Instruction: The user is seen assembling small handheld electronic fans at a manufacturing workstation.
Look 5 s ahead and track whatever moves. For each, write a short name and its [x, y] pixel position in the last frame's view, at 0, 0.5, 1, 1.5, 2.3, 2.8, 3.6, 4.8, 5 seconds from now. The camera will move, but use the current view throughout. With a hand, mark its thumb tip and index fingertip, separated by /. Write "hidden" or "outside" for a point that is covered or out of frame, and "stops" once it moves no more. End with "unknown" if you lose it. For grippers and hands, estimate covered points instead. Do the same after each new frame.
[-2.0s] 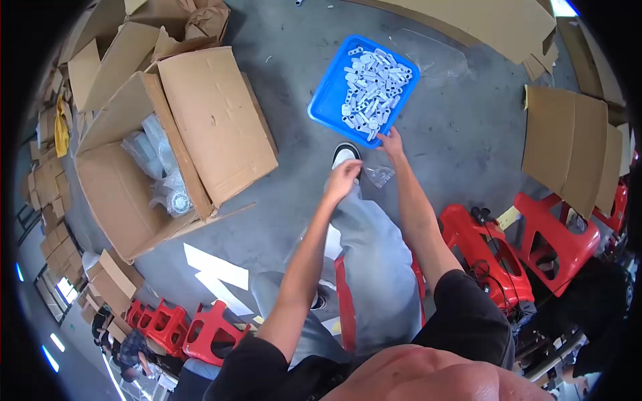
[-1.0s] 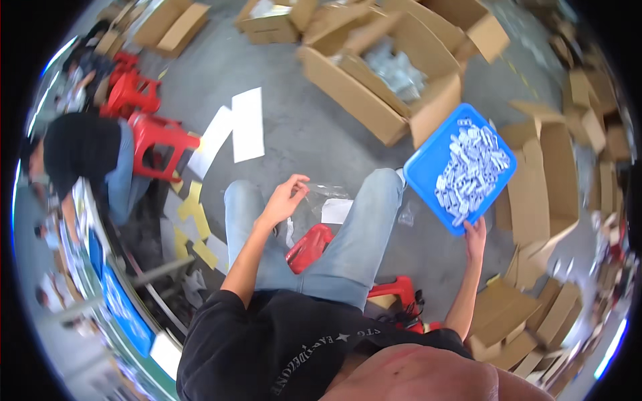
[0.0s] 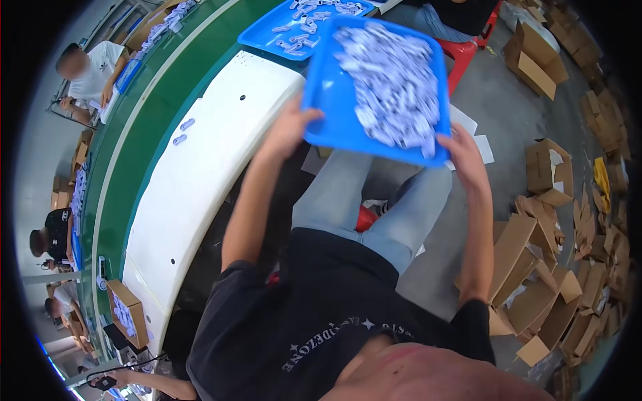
blue plastic tray: [377, 90] [267, 37] [267, 38] [276, 37] [261, 34] [250, 31] [209, 3] [248, 8] [295, 6]
pile of lavender plastic covers: [389, 86] [288, 33] [296, 31] [308, 30] [334, 30] [334, 44] [327, 50] [319, 52] [319, 52]
left hand: [320, 113]/[320, 94] [217, 39]/[218, 43] [214, 10]/[219, 14] outside/[235, 5] [236, 3]/[231, 8] [218, 5]/[213, 12] outside outside [256, 7]/[251, 4]
right hand: [438, 137]/[434, 125] [333, 57]/[328, 61] [317, 62]/[328, 68] [301, 28]/[325, 20] [297, 29]/[310, 18] [322, 14]/[331, 9] [299, 1]/outside outside [403, 48]/[386, 43]

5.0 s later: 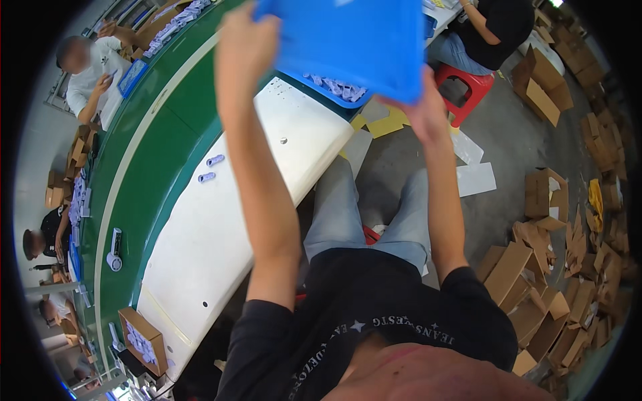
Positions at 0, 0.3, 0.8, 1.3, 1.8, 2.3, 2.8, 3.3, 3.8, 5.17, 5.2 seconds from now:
blue plastic tray: [346, 42] [470, 182] [426, 268] [409, 264] stops
lavender handheld fan: [115, 251] [115, 251] [115, 251] [115, 251] [115, 251] [115, 251] [115, 251] [115, 251] [116, 201] [142, 209] [142, 210]
small lavender handle cover: [216, 160] [216, 160] [216, 160] [216, 160] [216, 160] [216, 160] [216, 160] [206, 157] [189, 151] [170, 164] [169, 164]
left hand: [282, 22]/[276, 17] [384, 186]/[385, 175] [275, 249]/[272, 246] [277, 279]/[254, 274] [262, 258]/[253, 251] [272, 274]/[274, 272] [254, 280]/[257, 277] [242, 324]/[244, 318] [120, 205]/[108, 217] [139, 198]/[157, 182] [138, 199]/[155, 182]
right hand: [415, 72]/[398, 65] [467, 227]/[472, 221] [410, 275]/[411, 277] [378, 198]/[377, 198] [314, 178]/[330, 151] [273, 181]/[269, 164] [275, 266]/[272, 258] [195, 167]/[189, 165] [178, 156]/[173, 157] [162, 190]/[157, 180] [162, 190]/[158, 180]

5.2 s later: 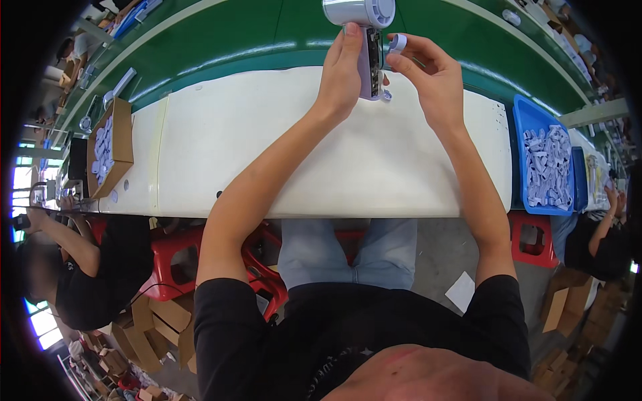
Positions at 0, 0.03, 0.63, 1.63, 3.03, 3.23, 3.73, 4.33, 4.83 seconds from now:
lavender handheld fan: [365, 42] [365, 42] [370, 51] [369, 44] [389, 53] [390, 48] [446, 29] [466, 54] [466, 54]
lavender handheld fan: [118, 87] [118, 87] [118, 87] [118, 87] [118, 87] [118, 87] [118, 87] [145, 80] [267, 71]
small lavender handle cover: [397, 43] [397, 41] [393, 54] [371, 63] [385, 51] [384, 48] [450, 33] hidden hidden
small lavender handle cover: [385, 94] [385, 94] [385, 94] [385, 94] [385, 94] [385, 94] [385, 94] [368, 108] [367, 89]
left hand: [353, 23]/[377, 38] [352, 23]/[376, 36] [368, 40]/[378, 39] [370, 39]/[375, 36] [377, 62]/[382, 37] [379, 61]/[380, 42] [331, 23]/[327, 6] [164, 65]/[154, 53] [253, 60]/[278, 52]
right hand: [390, 57]/[391, 40] [391, 57]/[392, 41] [388, 67]/[394, 62] [370, 77]/[371, 60] [397, 66]/[391, 41] [392, 65]/[388, 42] [446, 44]/[458, 31] [360, 119]/[360, 99] [371, 90]/[373, 85]

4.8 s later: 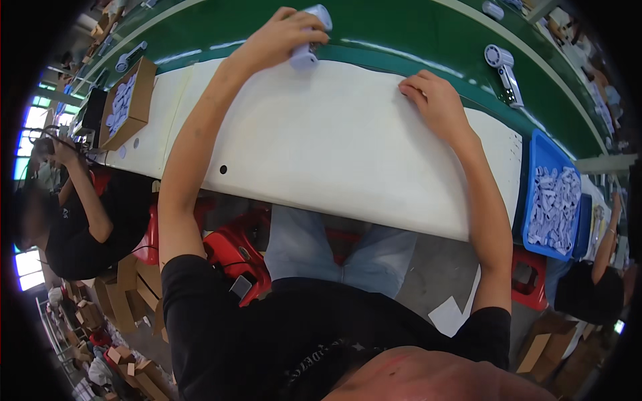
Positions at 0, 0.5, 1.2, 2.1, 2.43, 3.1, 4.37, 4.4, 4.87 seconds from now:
lavender handheld fan: [310, 36] [407, 98] [414, 38] [428, 35] [421, 41] [402, 46] [518, 58] [531, 72] [525, 76]
small lavender handle cover: [406, 92] [429, 83] [436, 53] [424, 65] [413, 64] [412, 57] [512, 56] [525, 69] hidden
left hand: [297, 38]/[324, 35] [397, 102]/[369, 74] [417, 53]/[399, 33] [436, 69]/[413, 64] [419, 50]/[418, 59] [390, 47]/[371, 12] [422, 47]/[423, 22] [424, 49]/[424, 26] [415, 60]/[413, 48]
right hand: [409, 96]/[412, 91] [432, 86]/[438, 81] [429, 59]/[431, 59] [416, 77]/[420, 83] [414, 74]/[419, 67] [413, 76]/[418, 51] [504, 73]/[512, 62] [510, 78]/[519, 68] [555, 177]/[556, 170]

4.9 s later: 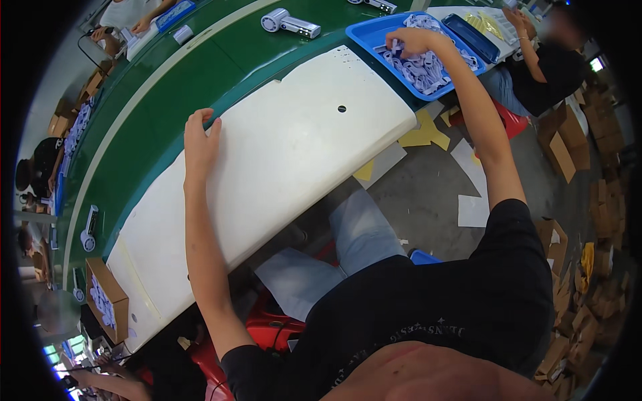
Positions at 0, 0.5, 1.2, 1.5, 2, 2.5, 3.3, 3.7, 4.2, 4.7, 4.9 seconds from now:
lavender handheld fan: [89, 229] [89, 229] [89, 229] [100, 208] [75, 219] [128, 156] [187, 120] [212, 135] [249, 167] hidden hidden
small lavender handle cover: hidden [409, 25] [223, 144] [228, 142] [202, 163] [230, 162] [197, 104] [228, 126] hidden hidden hidden
small lavender handle cover: hidden hidden [209, 163] hidden hidden hidden [218, 145] hidden hidden hidden hidden
left hand: [216, 118]/[209, 110] [215, 119]/[211, 113] [136, 169]/[135, 167] [86, 219]/[85, 213] [95, 207]/[86, 227] [130, 151]/[132, 146] [194, 121]/[190, 108] [230, 145]/[217, 129] [298, 179]/[275, 165] [310, 279]/[277, 270] [314, 331]/[278, 320]
right hand: [400, 53]/[395, 49] [402, 25]/[402, 25] [227, 152]/[223, 143] [232, 152]/[223, 138] [221, 160]/[204, 155] [239, 157]/[228, 166] [202, 114]/[197, 94] [235, 134]/[230, 114] [282, 185]/[273, 154] [286, 296]/[258, 284] [305, 350]/[278, 341]

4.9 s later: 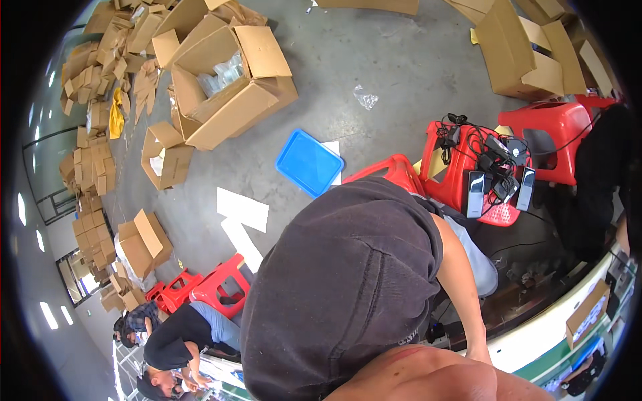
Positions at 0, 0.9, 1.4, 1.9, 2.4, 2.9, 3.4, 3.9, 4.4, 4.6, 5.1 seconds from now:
lavender handheld fan: hidden [549, 260] [553, 274] [548, 262] [534, 283] [535, 275] [526, 275] [532, 293] [542, 303] [530, 310] [537, 277]
cardboard box of bagged parts: [226, 75] [226, 75] [232, 72] [297, 67] [342, 63] [306, 55] [317, 48] [322, 28] [318, 26] [318, 57] [386, 62]
large open cardboard box: [239, 105] [239, 105] [239, 105] [247, 108] [278, 98] [344, 83] stops
left hand: [467, 392]/[485, 381] [259, 68]/[248, 70] [265, 82]/[257, 85] [346, 82]/[342, 85] [391, 96]/[386, 98] [310, 42]/[298, 45] outside/[298, 1] outside outside [358, 13]/[350, 16] [380, 3]/[362, 4]
right hand: [476, 396]/[488, 390] [549, 270]/[551, 258] [554, 282]/[554, 269] [552, 271]/[551, 258] [537, 293]/[539, 281] [537, 291]/[540, 279] [532, 300]/[536, 289] [532, 325]/[535, 313] [536, 323]/[540, 312] [526, 325]/[531, 314] [543, 299]/[545, 288]

